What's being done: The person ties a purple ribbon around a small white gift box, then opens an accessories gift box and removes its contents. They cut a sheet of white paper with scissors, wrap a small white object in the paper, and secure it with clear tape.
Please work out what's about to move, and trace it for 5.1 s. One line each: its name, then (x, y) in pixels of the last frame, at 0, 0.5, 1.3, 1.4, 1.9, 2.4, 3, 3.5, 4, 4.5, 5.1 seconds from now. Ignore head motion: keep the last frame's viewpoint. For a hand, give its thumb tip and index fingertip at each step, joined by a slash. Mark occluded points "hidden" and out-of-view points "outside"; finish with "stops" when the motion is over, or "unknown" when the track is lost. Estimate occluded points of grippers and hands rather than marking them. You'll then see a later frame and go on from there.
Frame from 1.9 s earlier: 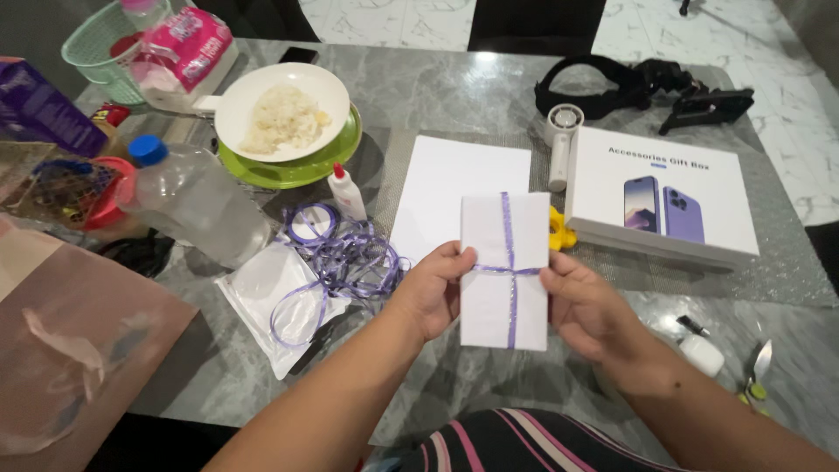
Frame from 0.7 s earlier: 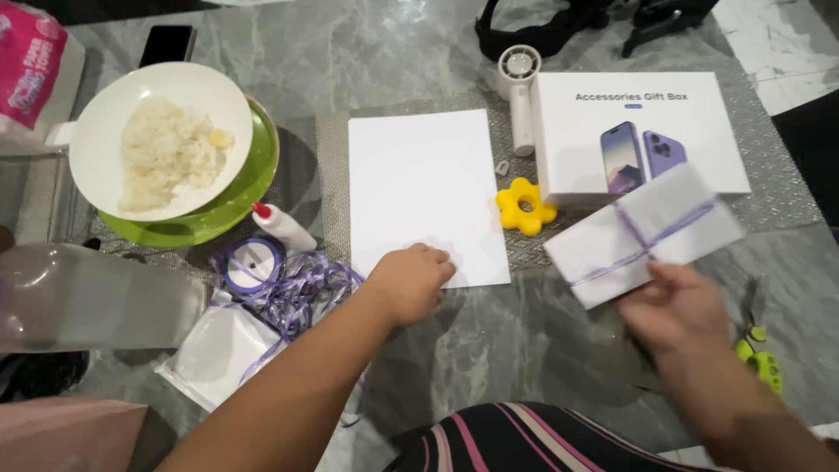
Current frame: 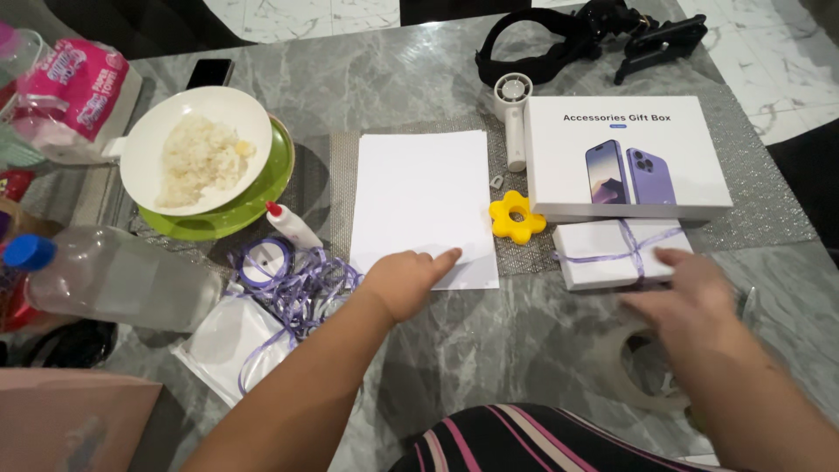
white Accessories Gift Box lid: (625, 151) (632, 151) (683, 104) (682, 113) (652, 179) (689, 136) (534, 185) (463, 306) (467, 332) (420, 342) (440, 295)
sheet of white paper: (423, 207) (426, 207) (427, 195) (428, 199) (420, 199) (398, 99) (408, 326) (300, 362) (311, 360) (282, 327) (412, 405)
left hand: (424, 284)/(456, 251) (424, 281)/(445, 259) (409, 240)/(418, 236) (405, 233)/(411, 232) (408, 262)/(393, 267) (338, 145)/(329, 138) (403, 403)/(413, 395) (259, 417)/(274, 407) (278, 391)/(252, 338) (309, 373)/(309, 323) (315, 389)/(294, 304)
right hand: (669, 253)/(658, 259) (710, 183)/(702, 197) (797, 188)/(763, 172) (800, 195)/(762, 174) (780, 251)/(738, 233) (819, 242)/(769, 216) (662, 265)/(624, 243) (577, 346)/(550, 320) (579, 384)/(562, 354) (544, 405)/(498, 371) (565, 360)/(530, 332)

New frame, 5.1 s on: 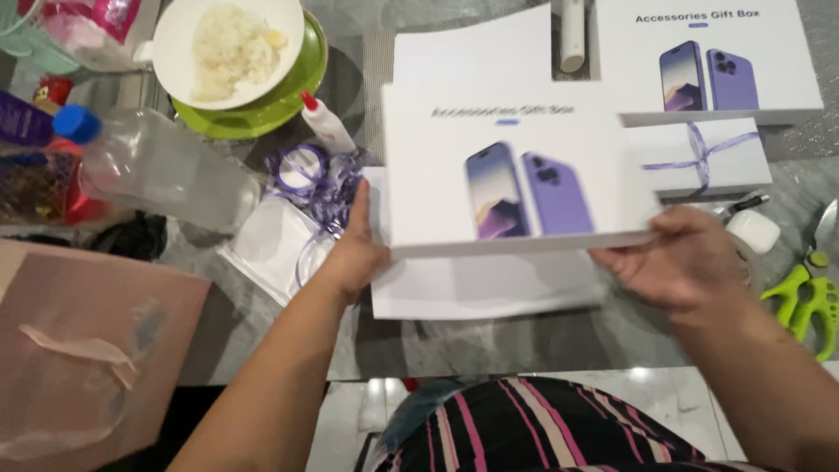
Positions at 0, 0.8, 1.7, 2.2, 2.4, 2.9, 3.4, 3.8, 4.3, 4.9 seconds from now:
white Accessories Gift Box lid: (514, 168) (561, 215) (510, 251) (513, 251) (511, 250) (516, 251) (486, 257) (479, 267) (495, 268) (488, 261)
sheet of white paper: (478, 278) (438, 247) (418, 245) (444, 246) (442, 245) (446, 246) (393, 229) (391, 264) stops
left hand: (389, 256)/(364, 179) (393, 216)/(396, 194) (411, 250)/(408, 198) (436, 255)/(441, 225) (439, 262)/(440, 225) (453, 257)/(420, 211) (403, 243)/(415, 221) (402, 251)/(422, 233) (388, 244)/(422, 247) (383, 241)/(419, 250)
right hand: (654, 217)/(609, 201) (694, 135)/(633, 130) (581, 152)/(562, 160) (559, 193)/(557, 179) (594, 206)/(606, 193) (583, 238)/(582, 231) (564, 253)/(567, 246) (585, 221)/(580, 207) (569, 246)/(563, 214) (561, 230)/(594, 194)

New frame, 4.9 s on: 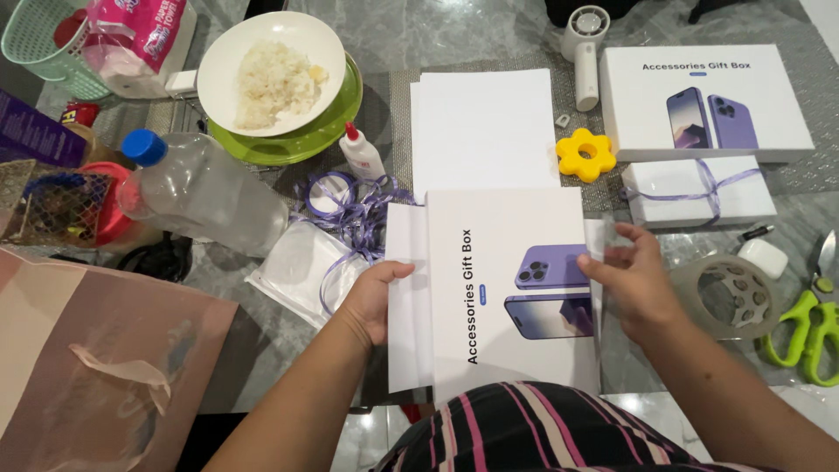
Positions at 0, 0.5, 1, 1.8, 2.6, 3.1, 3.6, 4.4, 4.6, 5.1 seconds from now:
white Accessories Gift Box lid: (511, 288) (515, 284) (616, 191) (726, 101) (712, 87) (731, 82) (746, 66) (554, 200) (524, 228) (521, 243)
sheet of white paper: (410, 295) (413, 291) (459, 243) (507, 233) (508, 255) (402, 224) stops
left hand: (410, 266)/(442, 276) (411, 260)/(443, 267) (390, 234)/(414, 233) (434, 215)/(452, 215) (434, 260)/(428, 234) (507, 203)/(483, 147) (628, 106)/(594, 92) (461, 243)/(459, 243) (443, 268)/(446, 263) (447, 265)/(422, 250)
right hand: (583, 261)/(612, 227) (575, 272)/(564, 269) (691, 191)/(670, 186) (741, 144)/(716, 151) (773, 138)/(763, 144) (810, 144)/(816, 144) (774, 156)/(782, 145) (634, 266)/(624, 238) (604, 266)/(591, 260) (606, 254)/(603, 250)

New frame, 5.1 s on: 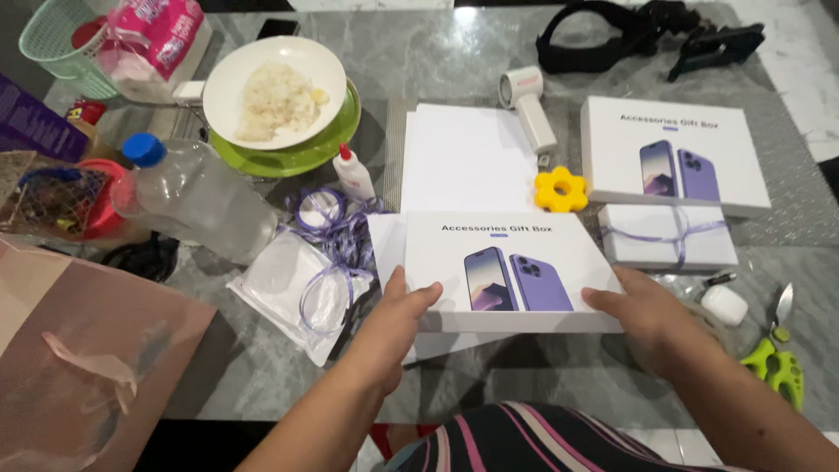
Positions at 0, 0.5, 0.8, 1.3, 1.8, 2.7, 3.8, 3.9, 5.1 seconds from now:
white Accessories Gift Box lid: (507, 269) (514, 279) (513, 278) (524, 270) (705, 122) (745, 141) stops
gift box base with white moulded tray: hidden hidden hidden (507, 357) (507, 357) (502, 294) (610, 229) (655, 174) (742, 143)
small white case with blue markings: hidden hidden hidden hidden (545, 290) (543, 295) hidden hidden (553, 272)
left hand: (433, 285)/(410, 270) (430, 278)/(431, 273) (418, 284)/(412, 285) (445, 252)/(458, 262) (463, 290)/(457, 257) (436, 316)/(429, 282) (469, 223)/(472, 202) (487, 226)/(485, 203) (553, 263)/(556, 262)
right hand: (589, 291)/(586, 287) (592, 287)/(582, 294) (594, 318)/(589, 305) (606, 283)/(591, 284) (753, 191)/(721, 188) (543, 316)/(537, 266) (709, 234)/(713, 218) (761, 210)/(757, 200) (764, 300)/(779, 291)

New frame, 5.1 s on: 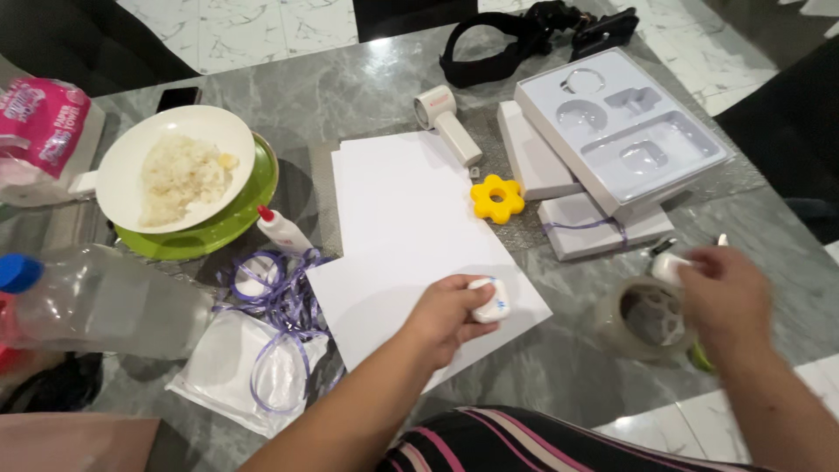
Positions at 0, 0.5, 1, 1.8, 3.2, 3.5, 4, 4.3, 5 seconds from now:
sheet of white paper: (413, 295) (413, 295) (413, 295) (413, 295) (408, 334) (410, 331) (443, 330) (434, 323) (410, 227)
small white case with blue markings: (489, 300) (558, 328) (586, 359) stops
green-handled scissors: (704, 334) (734, 324) (769, 326) (517, 465) (485, 318) (492, 319) (504, 329) (518, 339) (538, 406)
left hand: (488, 290)/(492, 287) (558, 333)/(542, 316) (494, 372)/(499, 328) (435, 396)/(438, 360) (390, 347)/(335, 328) (381, 336)/(329, 311) (403, 341)/(386, 307) (391, 319)/(385, 298) (338, 256)/(371, 247)
right hand: (682, 275)/(693, 263) (705, 344)/(744, 320) (745, 317)/(755, 303) (589, 445)/(538, 434) (506, 307)/(511, 280) (512, 303)/(514, 286) (516, 323)/(526, 286) (536, 330)/(529, 296) (609, 399)/(539, 378)

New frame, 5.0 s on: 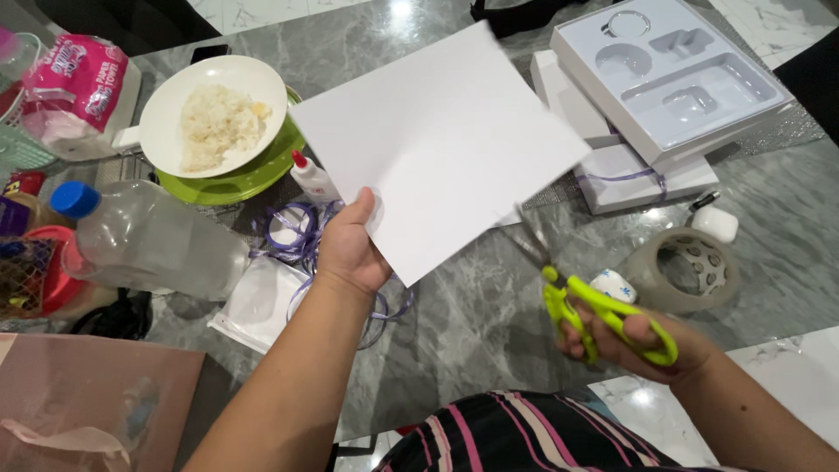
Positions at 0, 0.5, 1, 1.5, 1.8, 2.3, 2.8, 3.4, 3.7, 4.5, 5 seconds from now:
sheet of white paper: (439, 151) (469, 164) (471, 166) (494, 201) (483, 221) (494, 259) (473, 263) (461, 279) (469, 288) (482, 287) (484, 287)
green-handled scissors: (570, 291) (555, 265) (557, 274) (563, 292) (564, 309) (556, 280) (536, 287) (520, 258) (516, 253) (783, 270) (745, 252)
left hand: (367, 190)/(399, 183) (386, 204)/(421, 198) (388, 208)/(424, 204) (407, 245)/(439, 239) (410, 256)/(442, 251) (431, 282)/(462, 286) (421, 286)/(446, 288) (418, 298)/(443, 299) (419, 303)/(445, 306) (447, 283)/(460, 281) (455, 286)/(465, 281)
right hand: (638, 322)/(566, 312) (616, 304)/(543, 279) (574, 311)/(544, 290) (570, 314)/(545, 301) (565, 328)/(555, 313) (577, 298)/(529, 294) (544, 309)/(536, 313) (528, 279)/(523, 281) (524, 281)/(520, 278) (751, 261)/(778, 242) (758, 287)/(774, 265)

